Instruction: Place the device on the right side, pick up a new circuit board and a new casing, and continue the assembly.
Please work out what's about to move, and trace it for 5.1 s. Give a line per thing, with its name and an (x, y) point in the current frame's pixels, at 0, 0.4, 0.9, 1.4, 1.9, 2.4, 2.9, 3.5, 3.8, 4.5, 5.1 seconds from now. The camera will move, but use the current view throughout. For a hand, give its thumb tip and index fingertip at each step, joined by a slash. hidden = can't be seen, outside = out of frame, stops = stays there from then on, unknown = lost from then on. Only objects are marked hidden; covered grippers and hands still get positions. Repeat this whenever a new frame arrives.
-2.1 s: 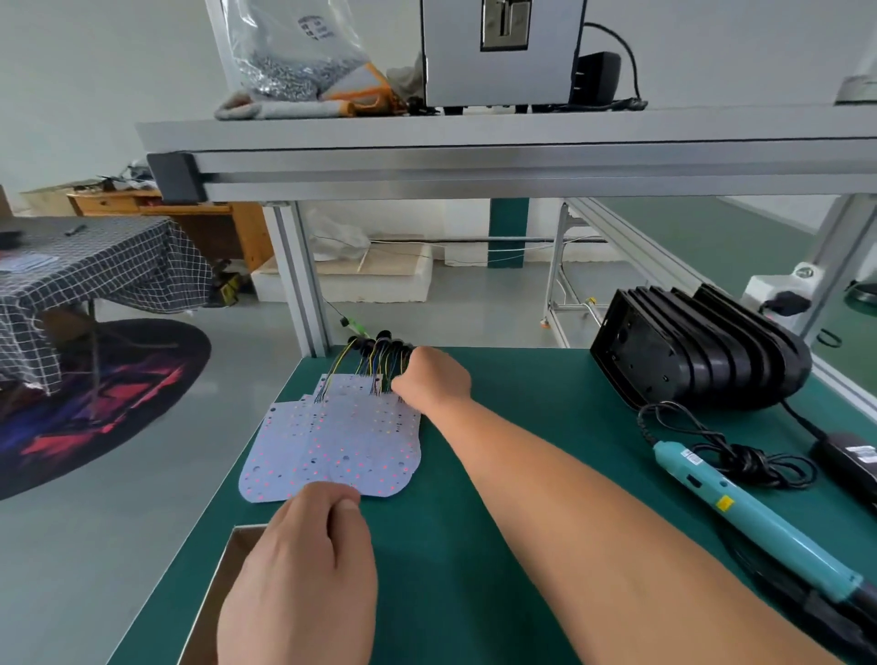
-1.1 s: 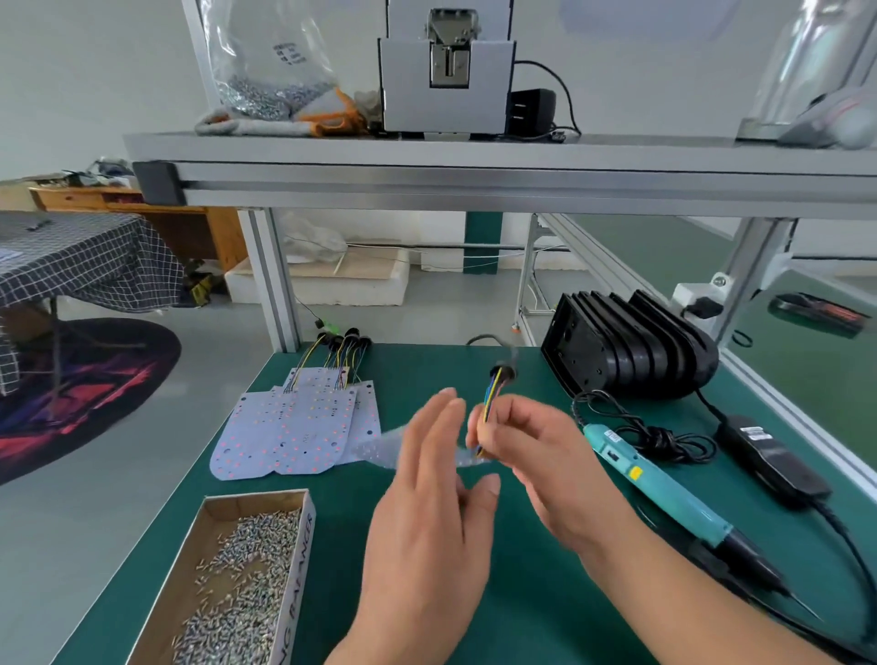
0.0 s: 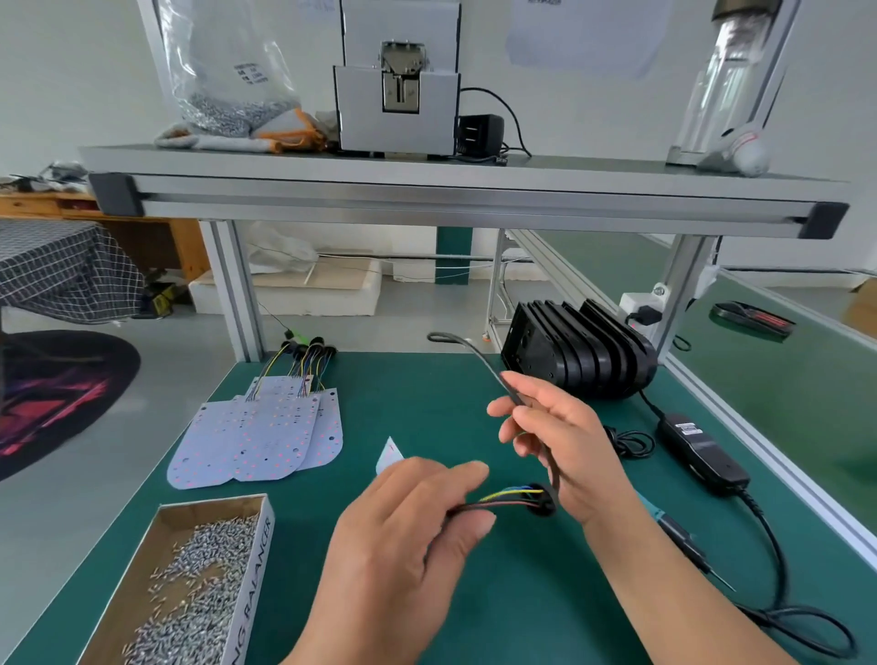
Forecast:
white LED circuit board with cable: (391, 457) (387, 428) (431, 508) (447, 558) (468, 529) (529, 469) (554, 459) (544, 460) (539, 455) (512, 441) (498, 457)
black plastic casing: (528, 344) (528, 344) (528, 344) (528, 344) (528, 344) (528, 344) (528, 344) (509, 358) (459, 387) (491, 529) (499, 563)
left hand: (474, 501)/(469, 465) (440, 458)/(436, 467) (473, 457)/(458, 475) (398, 409)/(409, 417) (413, 409)/(425, 406) (423, 454)/(437, 456) (504, 391)/(500, 390) (474, 376)/(466, 375) (422, 387)/(419, 392) (433, 484)/(461, 432) (491, 521)/(502, 492)
right hand: (516, 413)/(504, 378) (578, 424)/(561, 407) (620, 406)/(634, 390) (534, 454)/(486, 398) (473, 512)/(483, 519) (544, 448)/(517, 430) (571, 439)/(535, 415) (560, 435)/(522, 411) (559, 434)/(525, 405) (537, 445)/(515, 403) (524, 451)/(496, 406)

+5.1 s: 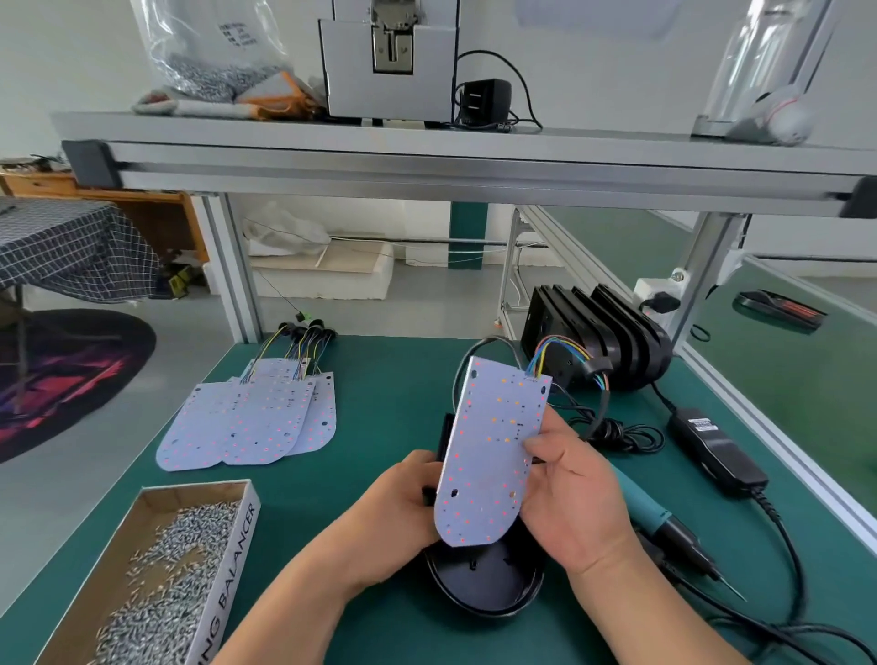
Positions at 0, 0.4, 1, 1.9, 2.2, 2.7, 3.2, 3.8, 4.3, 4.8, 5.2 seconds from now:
white LED circuit board with cable: (491, 450) (474, 437) (463, 484) (451, 511) (452, 497) (457, 500) (462, 486) (477, 471) (497, 495) (502, 500) (508, 501)
black plastic casing: (484, 565) (464, 530) (464, 500) (455, 519) (456, 507) (460, 507) (451, 487) (446, 416) (467, 430) (476, 430) (478, 429)
left hand: (480, 517)/(494, 487) (411, 448)/(429, 459) (414, 427)/(431, 428) (443, 437)/(447, 408) (446, 443)/(429, 389) (454, 458)/(442, 397) (452, 443)/(431, 454) (476, 460)/(432, 449) (487, 463)/(445, 453) (497, 470)/(459, 439) (504, 469)/(466, 461)
right hand: (519, 445)/(491, 396) (520, 440)/(498, 437) (485, 492)/(501, 401) (507, 426)/(501, 412) (530, 400)/(521, 405) (526, 404)/(527, 419) (532, 402)/(540, 434) (523, 418)/(511, 419) (514, 456)/(497, 443) (521, 429)/(525, 446) (505, 418)/(512, 424)

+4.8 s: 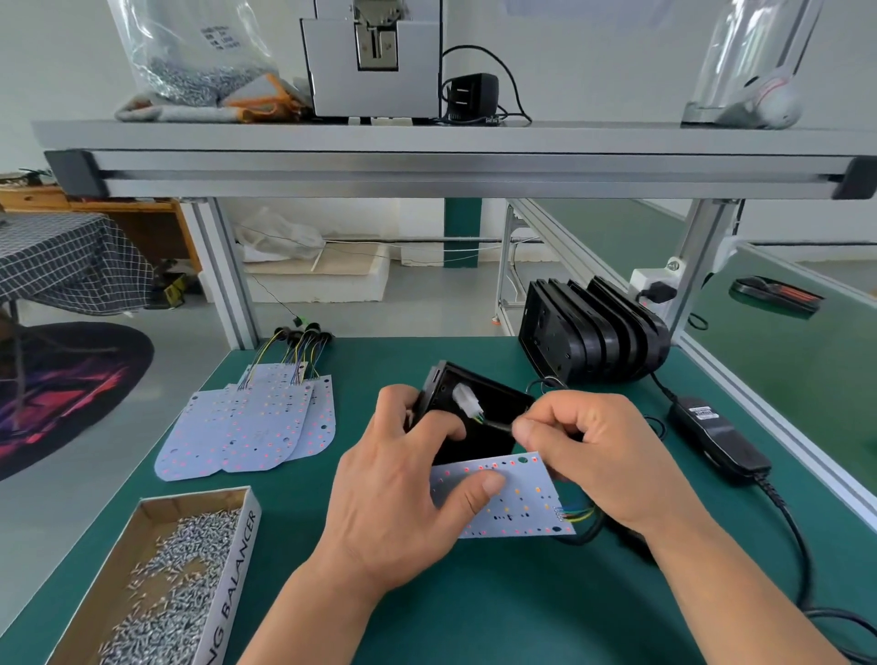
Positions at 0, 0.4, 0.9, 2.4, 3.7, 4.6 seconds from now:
white LED circuit board with cable: (504, 496) (510, 498) (487, 504) (467, 447) (416, 435) (355, 420)
black plastic casing: (473, 426) (475, 425) (464, 512) (475, 470) (459, 451) (398, 405)
left hand: (497, 467)/(459, 437) (504, 466)/(467, 459) (468, 442)/(429, 486) (436, 422)/(448, 438) (377, 424)/(401, 416) (330, 416)/(343, 396)
right hand: (520, 425)/(525, 441) (504, 414)/(512, 420) (538, 434)/(517, 398) (477, 428)/(462, 456) (482, 445)/(478, 467) (465, 463)/(449, 462)

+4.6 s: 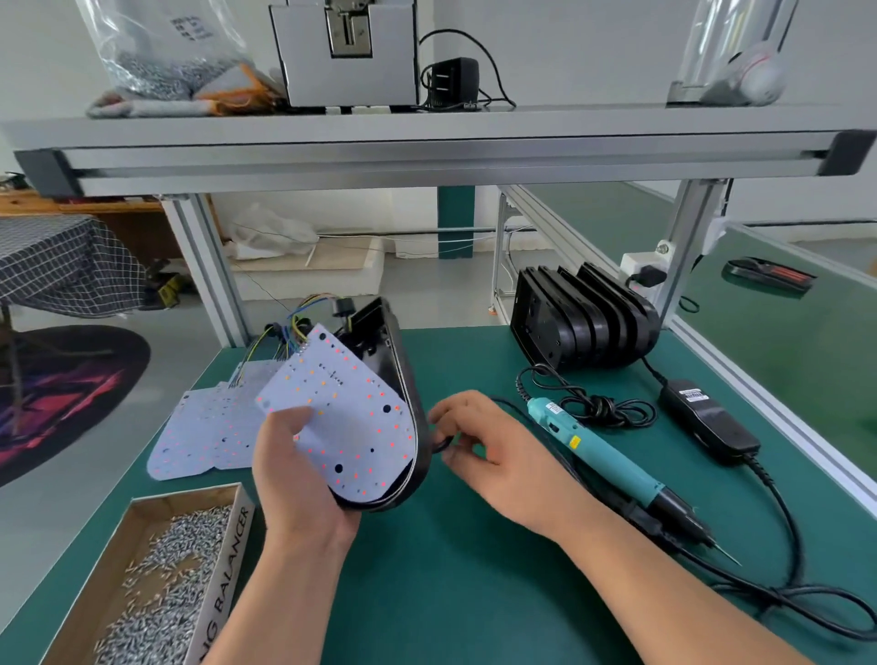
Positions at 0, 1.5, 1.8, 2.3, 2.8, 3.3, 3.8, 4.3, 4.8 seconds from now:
white LED circuit board with cable: (343, 414) (510, 481) (512, 494) (536, 503) (535, 502) (524, 504) (509, 516) stops
black plastic casing: (385, 398) (466, 427) (464, 426) (455, 424) (457, 416) (456, 423) (450, 425) (445, 434) (446, 432)
left hand: (317, 410)/(329, 390) (456, 433)/(471, 406) (421, 432)/(443, 392) (413, 433)/(397, 369) (423, 443)/(410, 372) (436, 441)/(417, 371) (442, 458)/(425, 374) (438, 448)/(434, 362) (445, 449)/(443, 363)
right hand: (455, 453)/(438, 452) (501, 384)/(502, 365) (509, 374)/(499, 369) (491, 377)/(493, 341) (485, 374)/(497, 354) (464, 389)/(473, 375) (460, 383)/(451, 368) (456, 383)/(458, 374) (458, 378)/(453, 377)

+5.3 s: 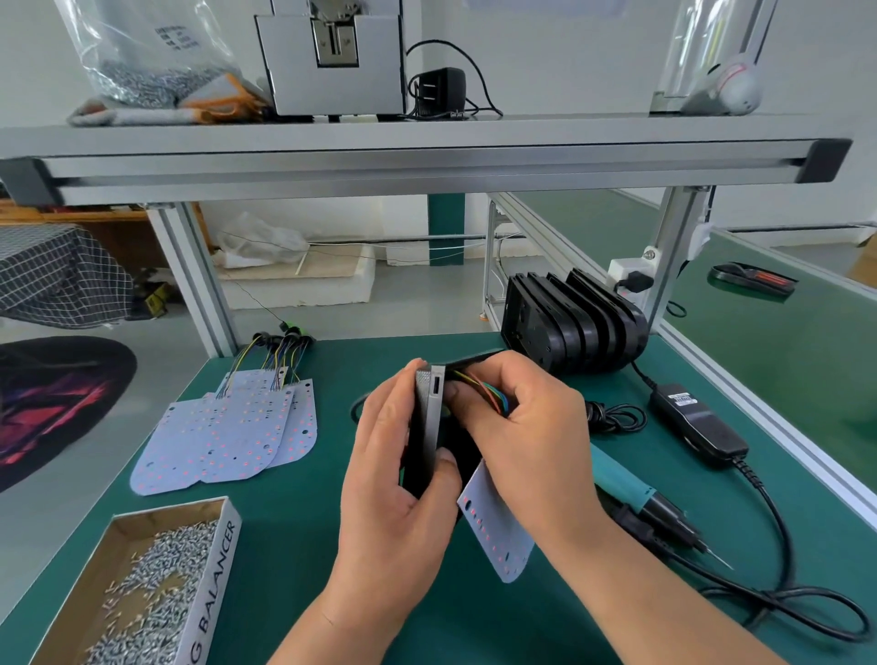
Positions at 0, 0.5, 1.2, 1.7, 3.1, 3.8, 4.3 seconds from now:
white LED circuit board with cable: (496, 525) (501, 524) (513, 523) (509, 531) (505, 498) (508, 552) (566, 597)
black plastic casing: (438, 439) (442, 441) (449, 465) (455, 452) (484, 433) (499, 497) (558, 538)
left hand: (437, 458)/(427, 366) (437, 469)/(432, 371) (396, 407)/(401, 371) (419, 426)/(407, 383) (405, 411)/(408, 381) (396, 414)/(387, 384) (482, 473)/(490, 444)
right hand: (449, 385)/(447, 377) (457, 388)/(446, 385) (449, 399)/(443, 418) (424, 464)/(457, 325) (497, 434)/(510, 338) (443, 419)/(451, 367) (518, 468)/(507, 452)

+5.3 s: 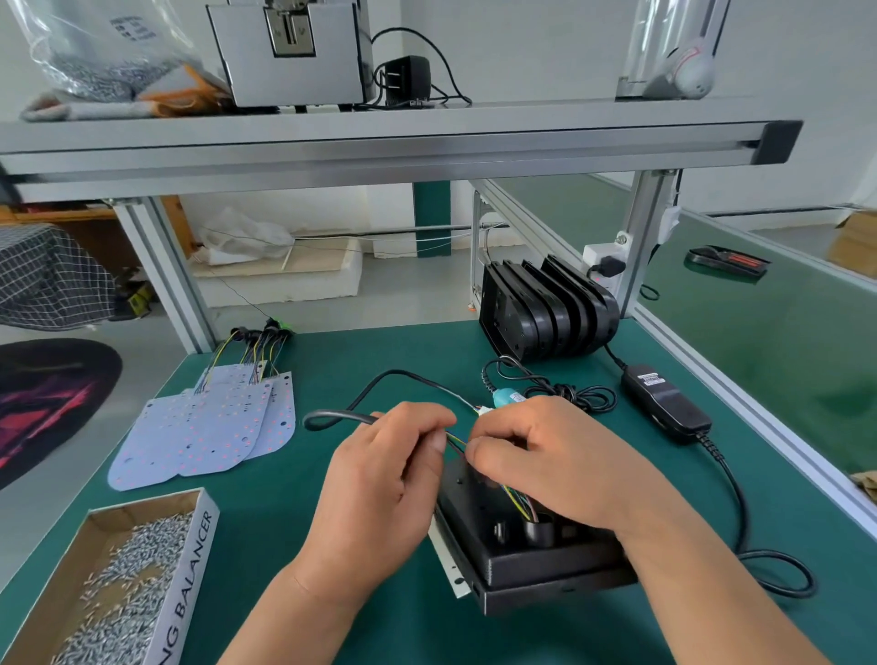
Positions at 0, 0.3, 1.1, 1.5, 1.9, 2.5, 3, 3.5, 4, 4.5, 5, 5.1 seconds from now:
white LED circuit board with cable: (449, 559) (425, 546) (374, 530) (359, 508) (435, 484) (452, 430) (424, 437) (418, 504) (409, 587) (410, 604) (425, 602) (428, 598)
black plastic casing: (528, 542) (518, 547) (470, 521) (440, 489) (485, 439) (477, 434) (450, 420) (429, 469) (432, 469) (434, 477) stops
left hand: (436, 434)/(448, 425) (420, 433)/(428, 425) (366, 397)/(375, 392) (354, 384)/(363, 371) (357, 397)/(359, 352) (445, 434)/(418, 370) (484, 510)/(401, 359) (449, 472)/(445, 379) (446, 450)/(445, 379) (424, 465)/(438, 407) (441, 455)/(426, 359) (447, 467)/(422, 355)
right hand: (474, 451)/(493, 471) (452, 445)/(438, 456) (479, 484)/(418, 465) (466, 519)/(414, 429) (495, 403)/(461, 353) (499, 387)/(478, 353) (487, 382)/(464, 351) (486, 386)/(480, 349) (480, 388)/(479, 356) (472, 396)/(471, 371) (474, 389)/(471, 369) (474, 387)/(471, 365)

